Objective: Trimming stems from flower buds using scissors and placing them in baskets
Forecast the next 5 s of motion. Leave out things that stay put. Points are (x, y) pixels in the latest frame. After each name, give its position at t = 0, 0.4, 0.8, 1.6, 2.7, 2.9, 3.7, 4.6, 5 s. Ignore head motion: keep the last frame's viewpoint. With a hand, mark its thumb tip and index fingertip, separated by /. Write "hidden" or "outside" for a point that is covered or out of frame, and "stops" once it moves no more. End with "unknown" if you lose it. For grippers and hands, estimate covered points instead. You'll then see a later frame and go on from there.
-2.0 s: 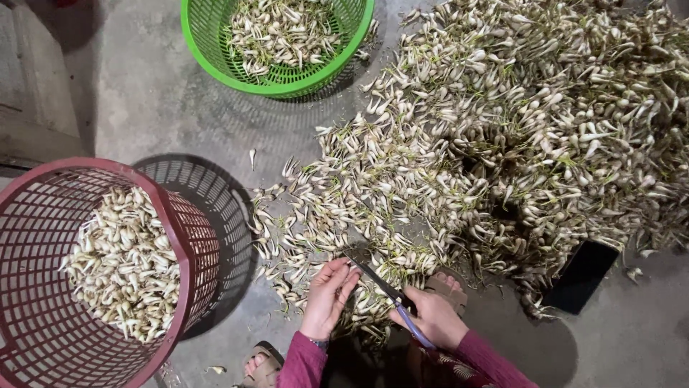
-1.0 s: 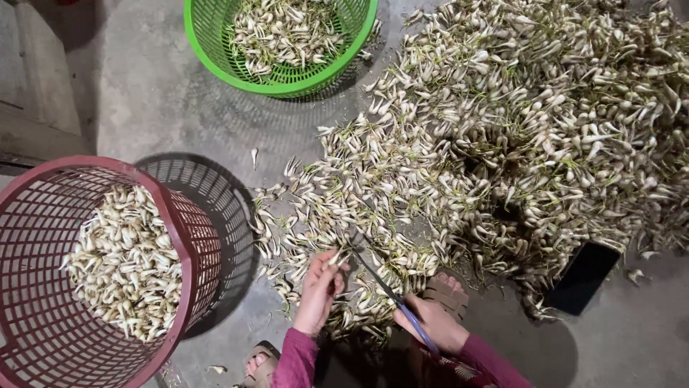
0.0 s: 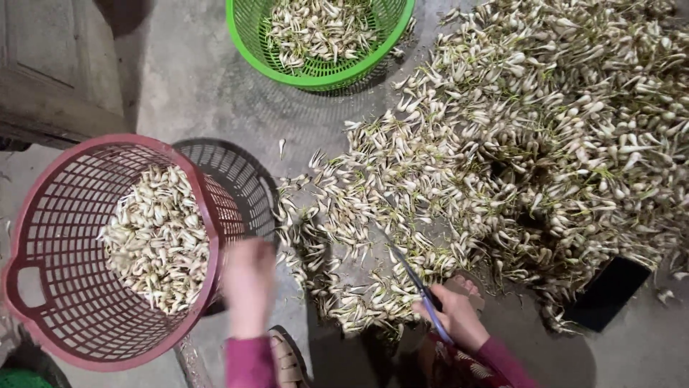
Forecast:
purple-handled scissors: (422, 291) (413, 303) (409, 301) (426, 297) (436, 287) (433, 291) (416, 292) (452, 287) (459, 288)
small white bud: hidden (315, 266) (358, 272) hidden hidden hidden hidden hidden hidden
small white bud: hidden hidden hidden hidden hidden (283, 216) (368, 267) hidden hidden
left hand: (264, 255)/(259, 245) (318, 272)/(315, 264) (360, 282)/(363, 275) (308, 237)/(312, 225) (223, 231)/(209, 214) (292, 217)/(278, 215) (365, 270)/(378, 264) (353, 236)/(355, 217) (326, 235)/(331, 227)
right hand: (414, 306)/(426, 309) (408, 320)/(425, 320) (404, 316)/(418, 308) (418, 309)/(431, 310) (425, 300)/(439, 307) (422, 306)/(444, 309) (414, 309)/(426, 298) (445, 304)/(452, 298) (448, 303)/(457, 294)

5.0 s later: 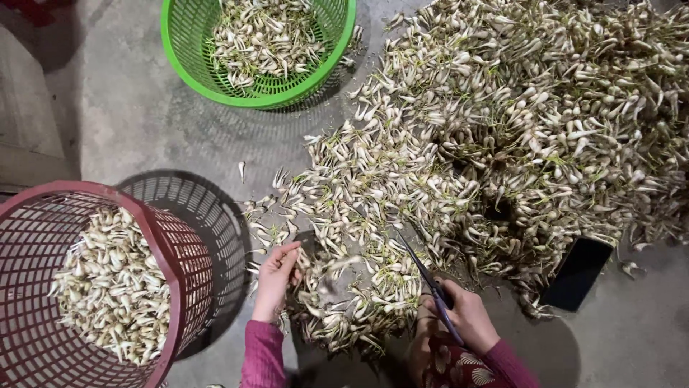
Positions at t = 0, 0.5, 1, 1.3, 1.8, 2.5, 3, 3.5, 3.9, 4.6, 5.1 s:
purple-handled scissors: (433, 287) (435, 285) (429, 298) (417, 306) (418, 305) (409, 299) (420, 296) (418, 296) (417, 302) (433, 293) (428, 297)
small white bud: hidden hidden (367, 255) (358, 254) (363, 267) (357, 276) hidden hidden hidden hidden hidden
small white bud: hidden hidden hidden hidden hidden hidden hidden hidden hidden (329, 233) (338, 246)
left hand: (295, 254)/(300, 245) (294, 271)/(282, 256) (360, 260)/(360, 250) (351, 264)/(351, 251) (352, 270)/(353, 261) (354, 275)/(363, 268) (313, 264)/(315, 263) (273, 262)/(271, 254) (271, 263)/(275, 258) (331, 237)/(331, 232) (334, 247)/(336, 241)
right hand: (425, 304)/(432, 293) (425, 300)/(437, 301) (423, 311)/(427, 303) (413, 317)/(421, 321) (410, 315)/(423, 321) (404, 314)/(424, 312) (411, 315)/(430, 310) (409, 317)/(432, 314) (409, 317)/(427, 316) (429, 311)/(435, 297) (426, 309)/(433, 313)

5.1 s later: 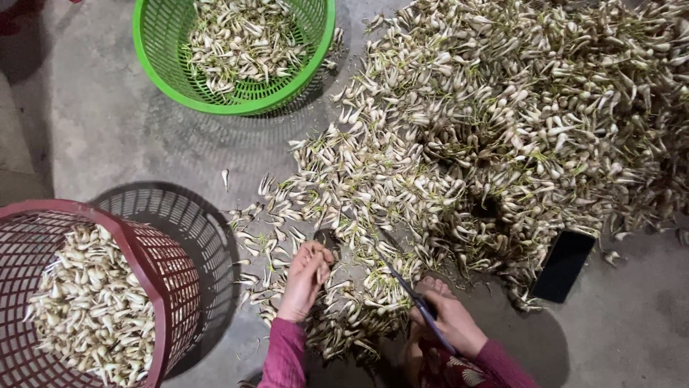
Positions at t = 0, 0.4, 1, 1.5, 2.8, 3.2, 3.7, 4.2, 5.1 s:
purple-handled scissors: (416, 299) (399, 300) (419, 291) (420, 292) (426, 289) (419, 300) (410, 310) (453, 295) (498, 322)
small white bud: (323, 252) (352, 269) hidden hidden hidden hidden hidden hidden hidden
small white bud: hidden hidden hidden (339, 246) (357, 239) (362, 267) (352, 280) hidden hidden
left hand: (319, 254)/(321, 248) (353, 273)/(357, 268) (321, 224)/(316, 224) (349, 248)/(356, 238) (357, 243)/(361, 238) (366, 271)/(371, 276) (359, 288)/(365, 286) (196, 227)/(180, 220) (324, 281)/(330, 286)
right hand: (413, 311)/(421, 314) (396, 317)/(413, 315) (411, 307)/(422, 300) (415, 303)/(423, 300) (420, 304)/(425, 286) (413, 316)/(423, 290) (408, 327)/(423, 325) (444, 307)/(453, 315) (489, 332)/(502, 340)

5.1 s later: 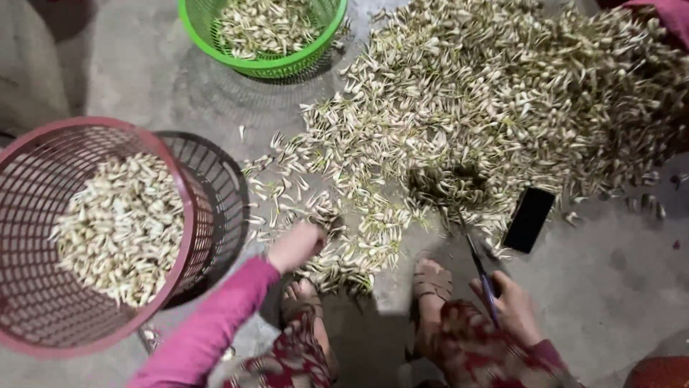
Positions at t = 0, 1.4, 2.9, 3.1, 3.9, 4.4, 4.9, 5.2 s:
purple-handled scissors: (482, 278) (404, 285) (419, 278) (423, 279) (427, 280) (428, 281) (446, 274) (428, 276)
left hand: (315, 240)/(321, 246) (349, 282)/(358, 281) (278, 257)/(281, 247) (243, 231)/(236, 219) (283, 207)/(284, 196) (306, 231)/(311, 218) (308, 256)/(303, 241) (289, 253)/(293, 251)
right hand: (474, 287)/(485, 295) (400, 307)/(421, 293) (414, 297)/(422, 275) (417, 297)/(425, 273) (422, 295)/(426, 274) (420, 297)/(427, 274) (439, 282)/(456, 288) (431, 290)/(445, 283)

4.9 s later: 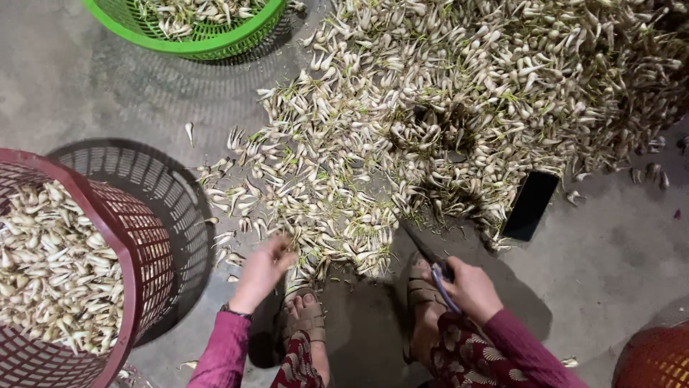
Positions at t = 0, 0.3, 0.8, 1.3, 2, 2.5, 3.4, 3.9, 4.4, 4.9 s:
purple-handled scissors: (435, 269) (417, 271) (409, 276) (405, 282) (397, 286) (424, 298) (399, 280) (391, 283) (412, 274) (424, 267)
small white bud: hidden hidden (324, 231) (316, 237) (342, 262) hidden hidden hidden hidden hidden
small white bud: hidden hidden hidden hidden hidden hidden (290, 249) (334, 267) hidden hidden
left hand: (294, 261)/(288, 246) (274, 258)/(277, 255) (317, 246)/(321, 237) (317, 247)/(316, 239) (345, 268)/(347, 268) (345, 292)/(341, 294) (291, 255)/(295, 252) (336, 271)/(346, 263) (335, 288)/(354, 271) (212, 218)/(214, 196)
right hand: (429, 278)/(445, 283) (420, 285)/(434, 277) (407, 295)/(417, 271) (400, 295)/(417, 289) (393, 308)/(418, 296) (437, 299)/(448, 290) (393, 298)/(417, 288) (387, 305)/(409, 283) (406, 286)/(424, 279) (421, 282)/(435, 281)

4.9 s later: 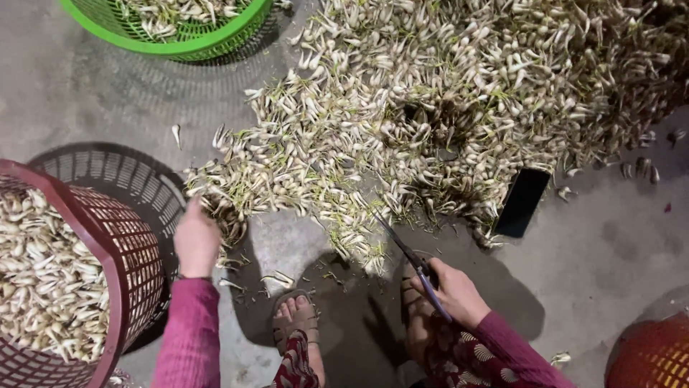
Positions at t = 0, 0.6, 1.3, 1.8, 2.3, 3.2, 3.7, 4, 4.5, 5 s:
purple-handled scissors: (419, 266) (417, 268) (400, 284) (411, 277) (412, 272) (391, 279) (405, 280) (410, 280) stops
small white bud: hidden (355, 242) (339, 257) hidden hidden hidden hidden hidden hidden hidden
left hand: (203, 220)/(205, 198) (347, 251)/(347, 248) (345, 264)/(352, 260) (191, 238)/(204, 236) (233, 201)/(236, 210) (324, 254)/(331, 241) (281, 271)/(283, 273) (218, 230)/(199, 215) (279, 182)/(285, 165) (273, 227)/(272, 224)
right hand: (415, 282)/(429, 281) (413, 284)/(419, 269) (394, 299)/(410, 293) (408, 297)/(411, 273) (411, 290)/(411, 269) (388, 298)/(407, 285) (400, 296)/(416, 288) (408, 295)/(415, 269) (410, 296)/(418, 266) (409, 296)/(424, 293)

